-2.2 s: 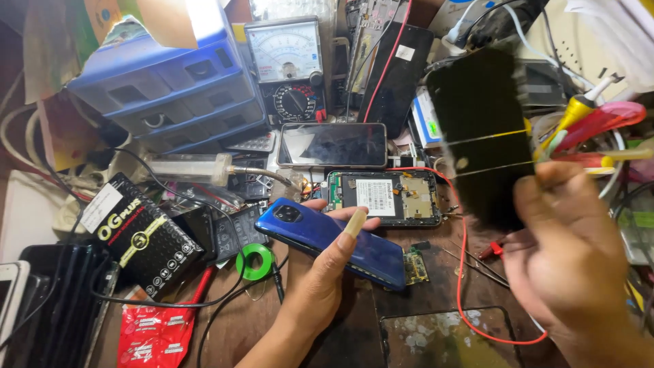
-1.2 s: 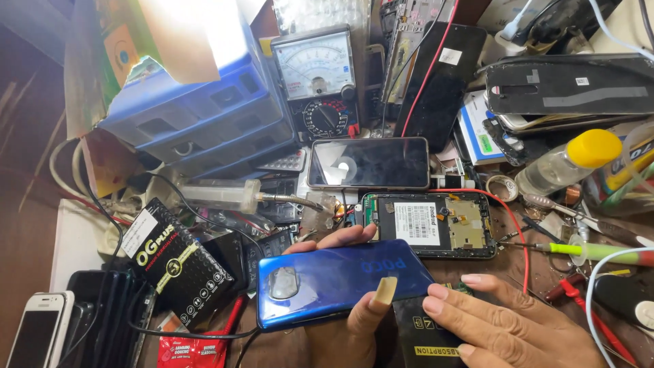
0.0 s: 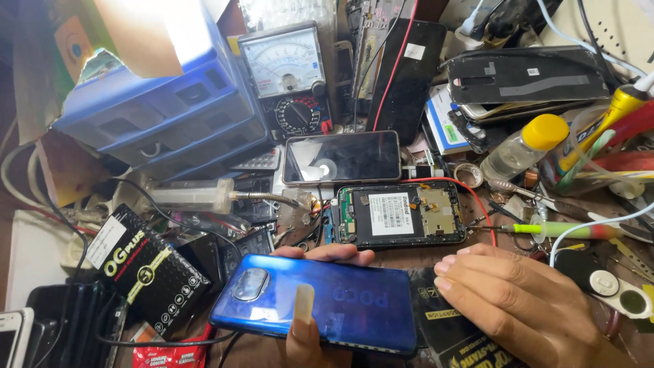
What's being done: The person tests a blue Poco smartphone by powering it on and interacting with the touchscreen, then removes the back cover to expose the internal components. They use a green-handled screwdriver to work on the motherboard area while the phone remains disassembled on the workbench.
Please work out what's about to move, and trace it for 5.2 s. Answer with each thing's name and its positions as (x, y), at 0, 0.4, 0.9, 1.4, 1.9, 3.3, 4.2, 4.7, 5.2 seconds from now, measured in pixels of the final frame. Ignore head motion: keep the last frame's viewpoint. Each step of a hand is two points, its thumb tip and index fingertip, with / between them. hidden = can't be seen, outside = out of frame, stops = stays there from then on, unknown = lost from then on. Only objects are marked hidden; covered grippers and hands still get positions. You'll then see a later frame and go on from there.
blue Poco smartphone: (315, 305) (338, 295) (342, 287) (342, 292) (371, 305) (386, 305) (416, 324) (415, 327) (413, 328)
blue Poco back cover: (315, 305) (338, 295) (342, 287) (342, 292) (371, 305) (386, 305) (416, 324) (415, 327) (413, 328)
Top Glass screen protector: (460, 332) (455, 332) (423, 343) (418, 342) (429, 337) (517, 273) (536, 250) (531, 233) (525, 226)
left hand: (303, 308)/(300, 256) (306, 295)/(326, 235) (275, 257)/(340, 209) (310, 243)/(311, 215) (333, 255)/(368, 236) (365, 269)/(348, 236) (424, 301)/(401, 262) (434, 320)/(419, 273) (423, 309)/(413, 280)
right hand: (483, 338)/(439, 285) (467, 331)/(434, 295) (439, 337)/(420, 321) (465, 363)/(425, 331) (442, 338)/(428, 318) (435, 303)/(442, 259) (455, 278)/(458, 299) (450, 282)/(460, 300) (475, 333)/(448, 275)

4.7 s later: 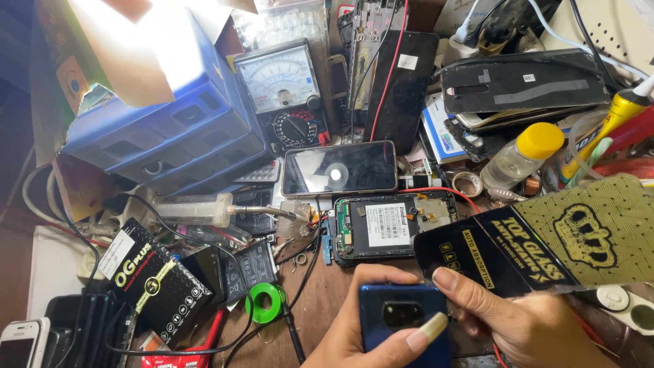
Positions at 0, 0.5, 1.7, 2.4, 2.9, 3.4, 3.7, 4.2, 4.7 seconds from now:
blue Poco smartphone: (407, 342) (404, 343) (378, 293) (360, 244) (363, 239) (373, 244) (383, 253) (388, 256) (372, 253)
blue Poco back cover: (407, 342) (404, 343) (378, 293) (360, 244) (363, 239) (373, 244) (383, 251) (388, 252) (371, 242)
Top Glass screen protector: (533, 243) (527, 236) (583, 264) (564, 219) (556, 221) (512, 258) (501, 255) (484, 252) (525, 226)
left hand: (425, 336)/(413, 285) (413, 324)/(407, 293) (242, 265)/(337, 240) (359, 232)/(351, 196) (365, 240)/(349, 199) (394, 242)/(365, 203) (410, 257)/(381, 213) (433, 278)/(388, 218) (396, 262)/(372, 212)
right hand: (451, 293)/(461, 313) (478, 346)/(448, 286) (470, 245)/(496, 199) (456, 230)/(484, 175) (490, 238)/(487, 214) (433, 264)/(452, 222) (413, 301)/(432, 248) (427, 288)/(437, 238) (475, 255)/(448, 211)

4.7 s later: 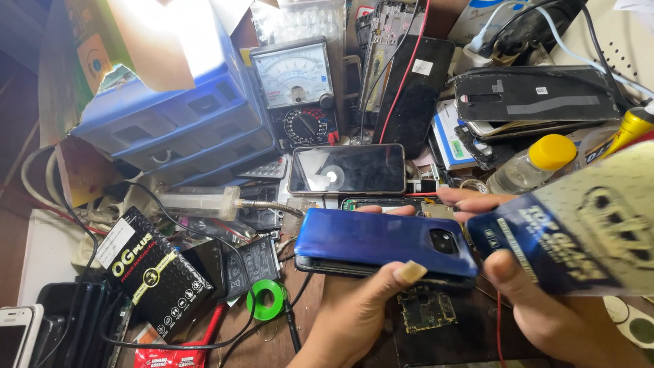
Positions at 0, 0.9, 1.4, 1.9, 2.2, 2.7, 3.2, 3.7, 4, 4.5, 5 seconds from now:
blue Poco smartphone: (384, 254) (401, 263) (423, 282) (427, 283) (410, 278) (322, 263) (305, 264) (337, 256) (355, 264) (339, 251) (279, 254)
blue Poco back cover: (384, 242) (403, 260) (426, 281) (430, 281) (413, 272) (318, 242) (296, 231) (332, 226) (352, 238) (414, 164) (408, 189)
Top Glass screen protector: (567, 230) (591, 225) (602, 237) (598, 225) (580, 218) (582, 210) (453, 315) (432, 323) stops
left hand: (411, 263)/(384, 212) (443, 313)/(385, 216) (466, 346)/(410, 229) (436, 338)/(418, 231) (431, 315)/(412, 229) (264, 269)/(334, 207) (269, 245)/(306, 198) (338, 223)/(369, 206) (375, 243)/(363, 215) (305, 225)/(351, 208) (191, 270)/(278, 185)
right hand: (494, 259)/(464, 215) (503, 226)/(507, 194) (513, 221)/(530, 194) (515, 221)/(518, 191) (506, 232)/(488, 205) (494, 254)/(480, 216) (463, 362)/(453, 271) (451, 347)/(456, 265) (422, 296)/(416, 224) (462, 201)/(462, 178) (456, 199)/(450, 157)

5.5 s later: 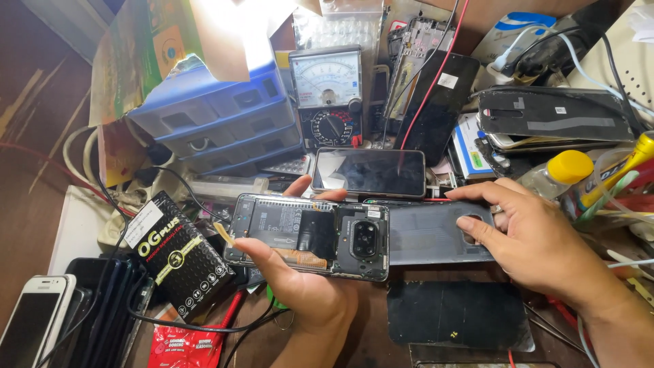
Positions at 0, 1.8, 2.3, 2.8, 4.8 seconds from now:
blue Poco smartphone: (309, 237) (349, 245) (352, 245) (347, 242) (341, 238)
blue Poco back cover: (434, 234) (421, 232) stops
Top Glass screen protector: (458, 315) (458, 315) (458, 315) (458, 315) (620, 103)
left hand: (237, 242)/(307, 180) (292, 224)/(351, 186) (294, 224)/(354, 185) (292, 222)/(350, 183) (289, 221)/(345, 183)

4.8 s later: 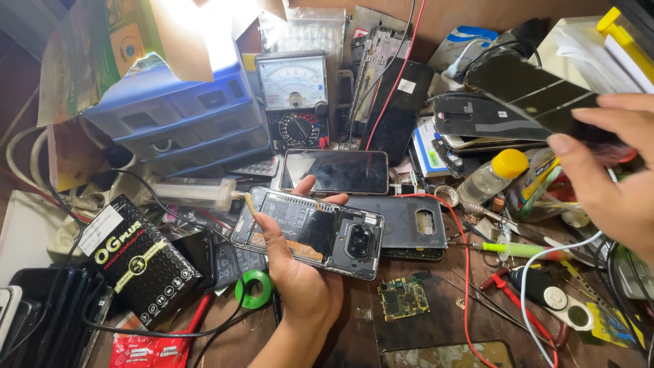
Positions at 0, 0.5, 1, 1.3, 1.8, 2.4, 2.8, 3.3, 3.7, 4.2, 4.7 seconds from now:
blue Poco smartphone: (309, 232) (312, 233) (341, 238) (343, 238) (277, 233) (288, 233) (267, 242) (281, 233) (301, 231) (357, 241) (416, 212)
Top Glass screen protector: (547, 105) (490, 106) (483, 105) stops
small green circuit board: (403, 298) (403, 298) (403, 298) (403, 298) (406, 298) (403, 225) (389, 161) (368, 162) (363, 162) (366, 157) (366, 157)
left hand: (257, 217)/(312, 180) (262, 216)/(315, 180) (306, 224)/(339, 186) (311, 227)/(335, 188) (231, 226)/(259, 191) (244, 223)/(275, 191) (226, 235)/(252, 203) (242, 222)/(268, 196) (264, 217)/(291, 192) (318, 237)/(348, 197) (296, 226)/(357, 205)
right hand: (560, 136)/(581, 115) (508, 117)/(511, 100) (401, 299)/(400, 198) (392, 292)/(400, 190) (411, 319)/(415, 279) (423, 231)/(427, 221) (406, 163)/(412, 158) (379, 156)/(384, 152) (385, 157)/(388, 152) (387, 293)/(370, 205) (466, 223)/(413, 246)

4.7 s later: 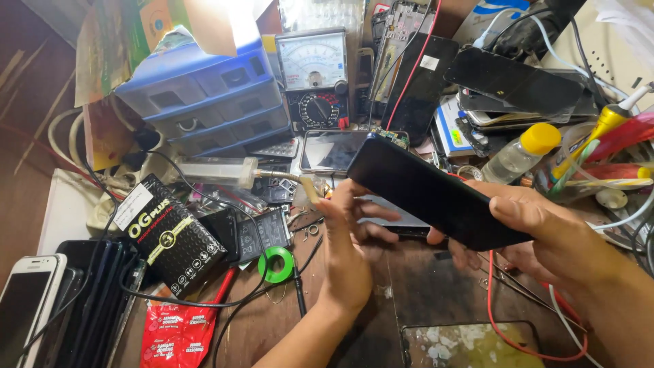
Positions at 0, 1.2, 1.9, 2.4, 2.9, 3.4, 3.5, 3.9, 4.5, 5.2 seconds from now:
blue Poco smartphone: (439, 194) (409, 282) (400, 276) (401, 271) (405, 268) (410, 271) (402, 270) stops
green-handled screwdriver: (555, 225) (555, 225) (555, 225) (555, 225) (555, 225) (555, 225) (555, 225) (540, 220) (536, 211) (607, 211)
left hand: (317, 207)/(377, 188) (243, 210)/(298, 167) (283, 220)/(328, 174) (322, 219)/(353, 180) (439, 295)/(423, 267) (421, 309)/(416, 264) stops
right hand: (494, 204)/(435, 230) (425, 326)/(411, 256) (432, 314)/(434, 245) (432, 310)/(436, 249) (441, 288)/(451, 257) (444, 280)/(447, 257) (466, 268)/(464, 253) (554, 222)/(550, 215) (514, 210)/(513, 201) (651, 195)/(596, 198)

